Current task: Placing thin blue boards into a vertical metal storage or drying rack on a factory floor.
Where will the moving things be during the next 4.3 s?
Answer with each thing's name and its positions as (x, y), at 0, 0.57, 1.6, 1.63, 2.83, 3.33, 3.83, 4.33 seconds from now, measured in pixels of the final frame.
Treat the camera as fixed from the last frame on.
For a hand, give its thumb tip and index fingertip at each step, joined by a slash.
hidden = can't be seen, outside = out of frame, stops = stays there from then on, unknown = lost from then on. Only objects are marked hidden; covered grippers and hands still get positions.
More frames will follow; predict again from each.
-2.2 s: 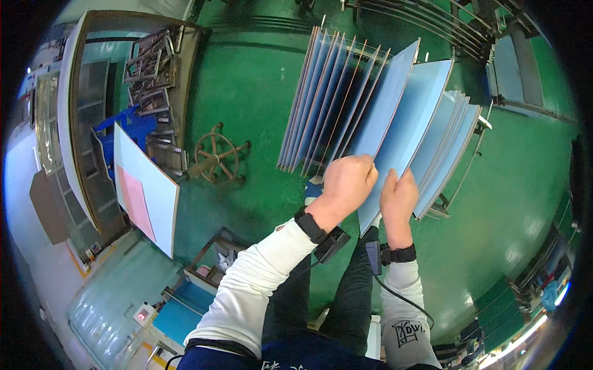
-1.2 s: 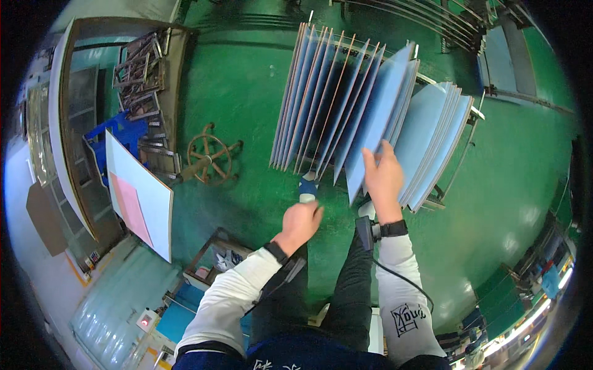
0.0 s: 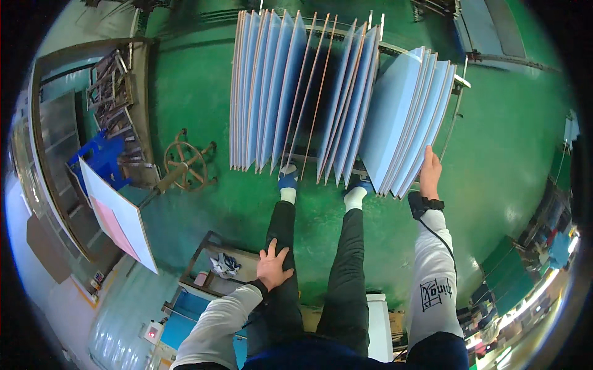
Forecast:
thin blue board: (429, 129) (456, 147) (380, 136) (367, 134) hidden (339, 117) (337, 119) (335, 122)
left hand: (290, 272)/(286, 249) (285, 272)/(282, 250) (280, 268)/(279, 246) stops
right hand: (424, 147)/(420, 149) (463, 193)/(463, 197) (372, 204)/(375, 214) (365, 197)/(369, 206) unknown

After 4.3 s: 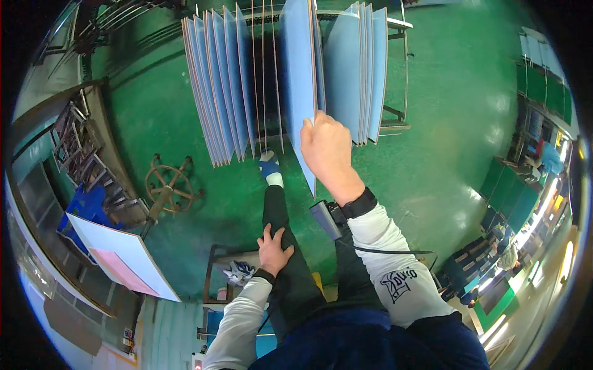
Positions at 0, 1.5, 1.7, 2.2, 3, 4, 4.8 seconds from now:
thin blue board: (378, 74) (378, 74) (374, 71) (417, 89) (367, 247) (355, 163) (299, 97)
left hand: (291, 250)/(282, 229) (297, 251)/(288, 231) (299, 251)/(289, 232) (298, 249)/(288, 230) (285, 245)/(278, 225) (281, 248)/(275, 228) (278, 247)/(272, 227)
right hand: (305, 122)/(314, 125) (381, 89)/(383, 96) (378, 89)/(382, 93) (456, 127)/(460, 143) (417, 187)/(420, 209) (349, 160)/(353, 161) (307, 127)/(315, 133)

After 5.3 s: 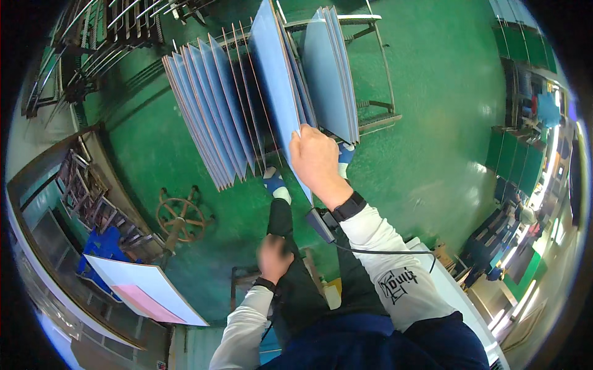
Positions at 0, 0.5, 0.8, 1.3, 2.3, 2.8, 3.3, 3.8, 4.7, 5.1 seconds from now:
thin blue board: (347, 74) (347, 74) (347, 74) (347, 74) (347, 74) (347, 74) (349, 72) (364, 70) (350, 125) (294, 110)
left hand: (291, 257)/(282, 238) (290, 257)/(282, 238) (291, 257)/(283, 238) (293, 257)/(284, 239) (293, 257)/(284, 239) (297, 257)/(287, 240) (319, 255)/(307, 240) (325, 251)/(311, 238) (306, 269)/(288, 242) (313, 270)/(294, 243)
right hand: (294, 134)/(301, 140) (293, 136)/(298, 140) (294, 139)/(300, 144) (293, 134)/(299, 139) (279, 122)/(291, 125) (346, 104)/(354, 109) (353, 90)/(357, 95) (380, 87)/(390, 95) (394, 199)/(405, 223) (322, 168)/(332, 173)

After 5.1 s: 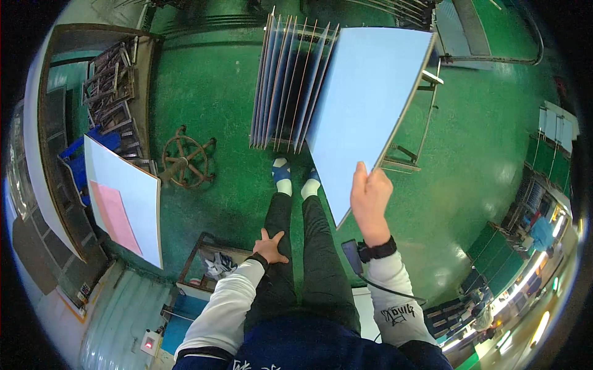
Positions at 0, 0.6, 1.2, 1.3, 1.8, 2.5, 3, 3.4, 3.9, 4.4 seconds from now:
thin blue board: (366, 111) (340, 101) (341, 86) (343, 82) (340, 74) (355, 77) (352, 78) (344, 78) (339, 81) (359, 93)
left hand: (287, 263)/(281, 232) (286, 264)/(281, 233) (283, 263)/(278, 231) (282, 263)/(277, 232) (284, 263)/(279, 231) (285, 263)/(281, 232) (285, 263)/(281, 232) (284, 263)/(280, 232) (283, 263)/(279, 232) (287, 176)/(285, 170)
right hand: (359, 167)/(362, 176) (337, 143)/(342, 150) (333, 130)/(337, 140) (333, 128)/(337, 138) (326, 118)/(328, 122) (334, 132)/(337, 140) (335, 126)/(340, 135) (335, 126)/(339, 134) (334, 126)/(338, 136) (338, 152)/(341, 158)

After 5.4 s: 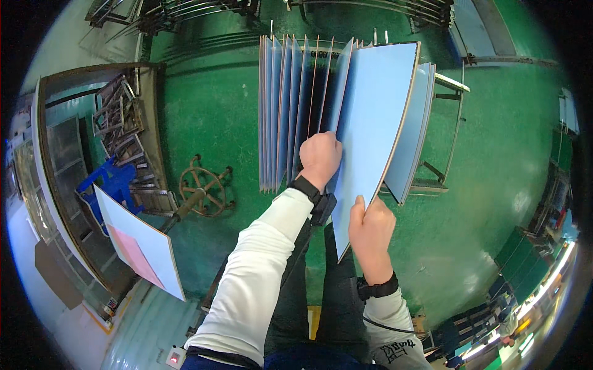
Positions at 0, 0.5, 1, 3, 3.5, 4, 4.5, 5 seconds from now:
thin blue board: (372, 134) (370, 131) (369, 125) (349, 116) (347, 116) (345, 118) (347, 116) (350, 117)
thin blue board: (340, 97) (341, 103) (336, 108) (325, 121) (327, 119) (331, 120) (328, 116) (339, 114)
left hand: (335, 140)/(330, 146) (333, 152)/(326, 157) (330, 162)/(322, 171) (321, 183)/(312, 195) (323, 188)/(312, 199) (321, 190)/(312, 201) (323, 183)/(312, 195) (334, 180)/(323, 190)
right hand: (360, 200)/(365, 207) (360, 196)/(363, 200) (362, 190)/(367, 196) (343, 164)/(352, 174) (341, 180)/(348, 187) (340, 181)/(347, 188) (342, 180)/(347, 188) (345, 183)/(350, 191)

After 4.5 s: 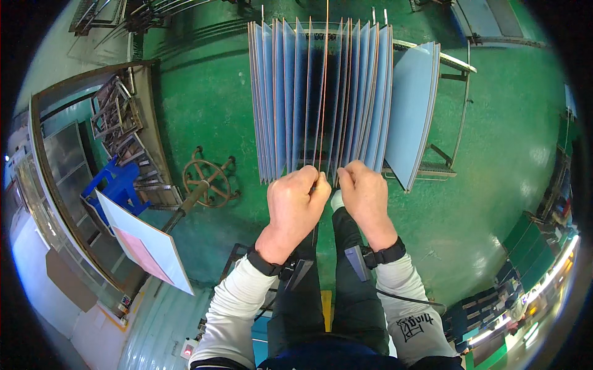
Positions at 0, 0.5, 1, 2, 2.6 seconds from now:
thin blue board: (323, 104) (335, 100) (328, 103) (327, 112) (324, 107)
left hand: (322, 175)/(310, 188) (333, 172)/(322, 183) (330, 162)/(320, 172) (328, 165)/(317, 175) (326, 154)/(315, 164)
right hand: (343, 170)/(349, 177) (346, 173)/(352, 180) (351, 178)/(356, 183) (317, 207)/(329, 170) (315, 199)/(326, 169)

